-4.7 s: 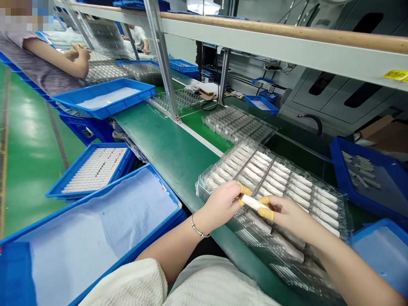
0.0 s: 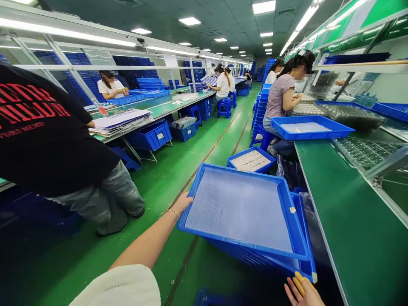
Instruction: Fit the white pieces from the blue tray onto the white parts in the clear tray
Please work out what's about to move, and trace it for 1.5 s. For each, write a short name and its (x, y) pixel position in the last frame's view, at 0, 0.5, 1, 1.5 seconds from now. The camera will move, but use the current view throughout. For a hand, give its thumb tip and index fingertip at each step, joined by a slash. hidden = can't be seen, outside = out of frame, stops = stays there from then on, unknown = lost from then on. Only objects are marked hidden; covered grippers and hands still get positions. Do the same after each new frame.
blue tray with pale liner sheet: (242, 211) (250, 204) (255, 210) (252, 210)
left hand: (197, 195)/(196, 197) (204, 194)/(205, 191) (212, 193)/(210, 193) (212, 190)/(207, 181)
right hand: (298, 269)/(298, 272) (300, 259)/(301, 262) (307, 258)/(308, 269) (307, 290)/(307, 288)

